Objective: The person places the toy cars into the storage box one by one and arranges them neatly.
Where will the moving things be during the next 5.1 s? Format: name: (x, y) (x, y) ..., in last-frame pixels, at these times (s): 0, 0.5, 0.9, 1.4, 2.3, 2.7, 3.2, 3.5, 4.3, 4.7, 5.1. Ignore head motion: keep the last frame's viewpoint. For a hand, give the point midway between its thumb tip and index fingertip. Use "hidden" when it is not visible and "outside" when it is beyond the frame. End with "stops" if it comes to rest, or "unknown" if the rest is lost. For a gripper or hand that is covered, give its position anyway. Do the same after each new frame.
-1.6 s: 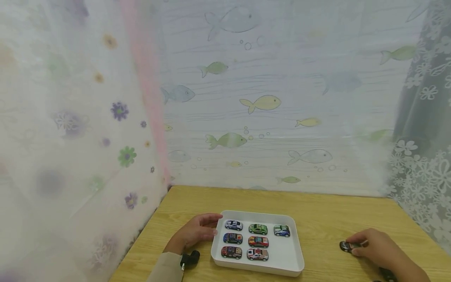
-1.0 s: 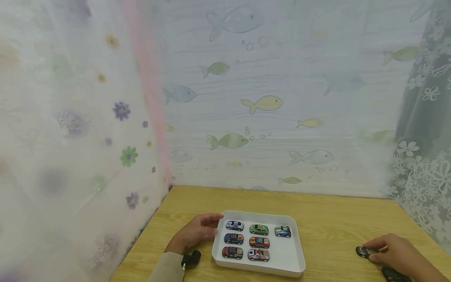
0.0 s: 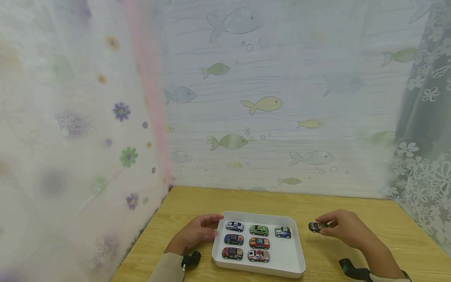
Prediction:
green and black toy car: (318, 227) (297, 226) (290, 229) (284, 232) (283, 238) (284, 243) stops
right hand: (315, 227) (296, 229) (291, 231) (284, 234) (284, 240) (283, 243) (284, 245) (284, 245) (304, 239) (341, 243) (384, 265)

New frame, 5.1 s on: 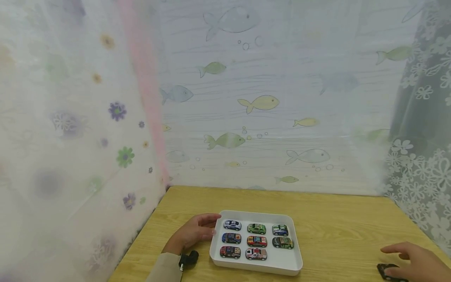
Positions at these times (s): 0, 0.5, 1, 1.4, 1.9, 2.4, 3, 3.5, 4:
black toy car with spoiler: (391, 273) (388, 271) (357, 264) (340, 261) (366, 266) (349, 263) (337, 263) (334, 256) (314, 241)
right hand: (379, 260) (378, 271) (347, 264) (332, 261) (354, 265) (340, 262) (328, 263) (326, 256) (307, 242)

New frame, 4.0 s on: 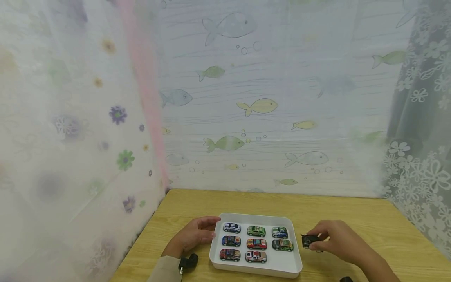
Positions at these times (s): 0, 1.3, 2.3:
black toy car with spoiler: (313, 241) (285, 254) hidden
right hand: (306, 244) (280, 254) unknown

